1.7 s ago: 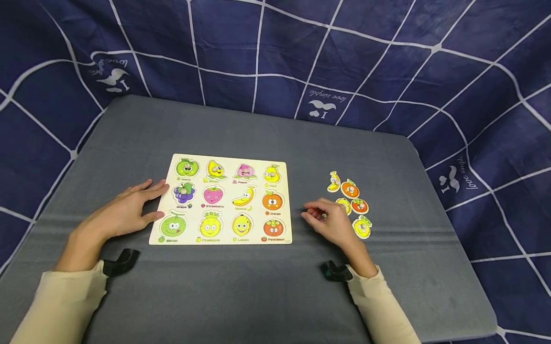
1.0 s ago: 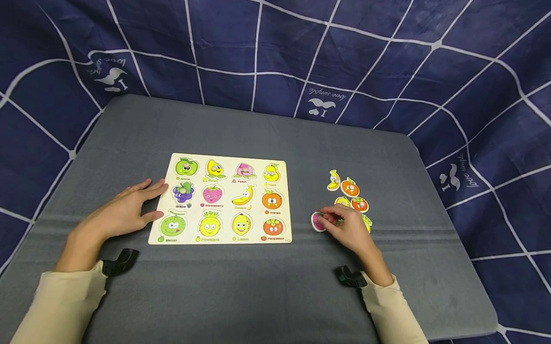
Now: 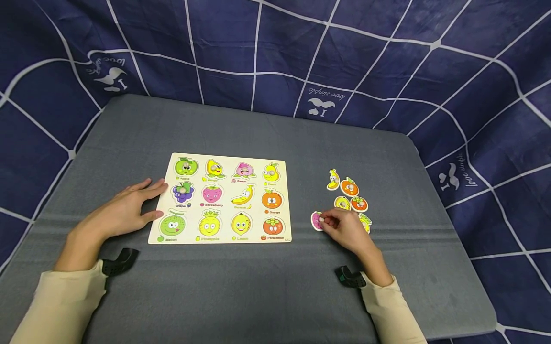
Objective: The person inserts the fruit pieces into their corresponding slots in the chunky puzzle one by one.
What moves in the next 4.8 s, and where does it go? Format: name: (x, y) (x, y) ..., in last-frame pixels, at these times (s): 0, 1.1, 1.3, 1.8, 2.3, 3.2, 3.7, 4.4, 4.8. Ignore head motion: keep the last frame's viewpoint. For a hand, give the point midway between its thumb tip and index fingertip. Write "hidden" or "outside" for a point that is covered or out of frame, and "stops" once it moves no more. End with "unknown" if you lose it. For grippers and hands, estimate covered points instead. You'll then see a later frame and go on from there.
pink strawberry puzzle piece: (319, 221) (304, 213) (300, 212) (290, 210) (282, 207) (263, 202) (255, 201) (240, 200) (232, 199)
right hand: (319, 223) (303, 215) (299, 214) (289, 212) (281, 209) (262, 204) (252, 202) (238, 201) (229, 200)

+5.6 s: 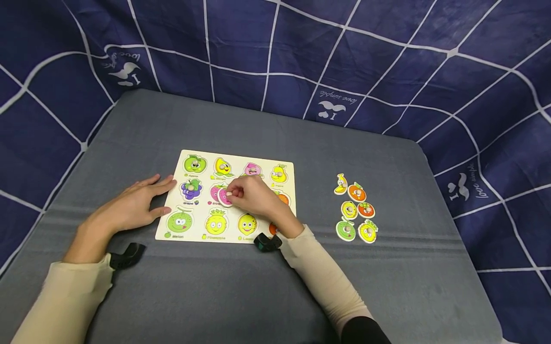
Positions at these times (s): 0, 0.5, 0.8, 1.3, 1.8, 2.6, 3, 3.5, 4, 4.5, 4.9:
right hand: (222, 197) (219, 195) (217, 193) (213, 192) (215, 192) (236, 193) (246, 194) (260, 194) (274, 191) (290, 182) (305, 179)

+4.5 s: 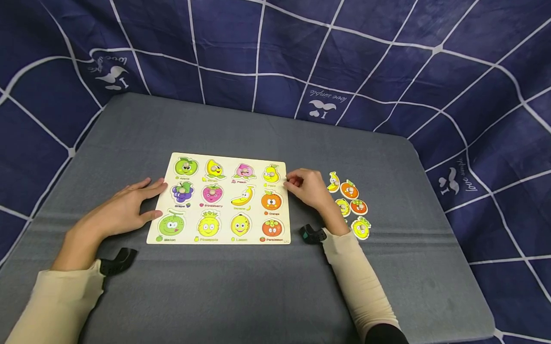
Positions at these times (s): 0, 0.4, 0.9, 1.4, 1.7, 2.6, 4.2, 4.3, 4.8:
right hand: (282, 182) (297, 178) (310, 176) (325, 176) (333, 177) (335, 183) (335, 184) (335, 184) (330, 183)

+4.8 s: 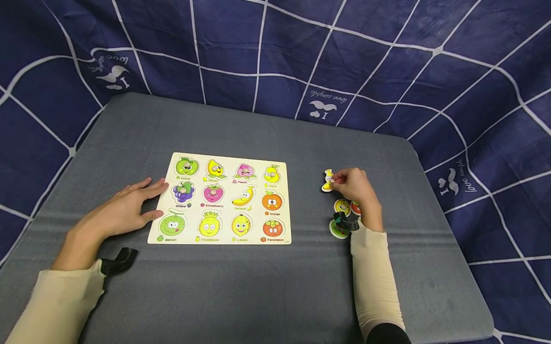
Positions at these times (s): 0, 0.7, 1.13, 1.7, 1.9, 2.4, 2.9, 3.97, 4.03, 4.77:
yellow banana puzzle piece: (329, 181) (319, 182) (312, 183) (302, 184) (297, 185) (284, 188) (273, 187) (256, 194) (255, 194) (245, 198)
right hand: (331, 184) (320, 186) (313, 187) (302, 187) (297, 189) (284, 191) (273, 192) (256, 197) (255, 197) (246, 200)

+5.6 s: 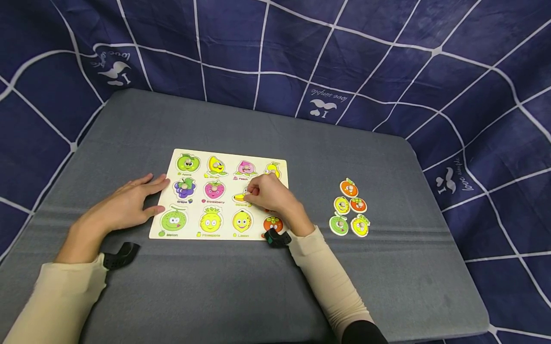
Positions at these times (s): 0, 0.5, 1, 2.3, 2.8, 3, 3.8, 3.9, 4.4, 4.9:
right hand: (243, 198) (242, 198) (246, 197) (285, 188) (302, 188) (310, 188) (332, 187) (335, 188) (347, 189) (349, 190)

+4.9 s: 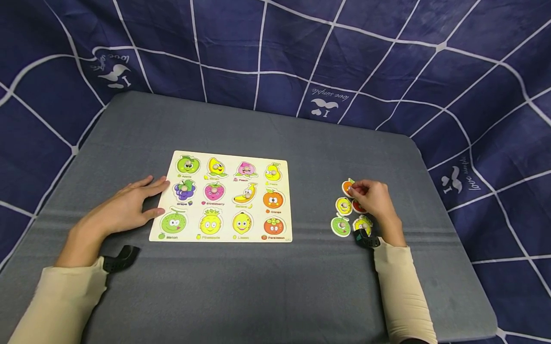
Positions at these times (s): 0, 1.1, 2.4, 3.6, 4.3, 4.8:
orange fruit puzzle piece: (350, 188) (351, 189) (345, 188) (317, 188) (304, 188) (300, 189)
right hand: (351, 191) (352, 189) (347, 188) (318, 189) (305, 189) (301, 190)

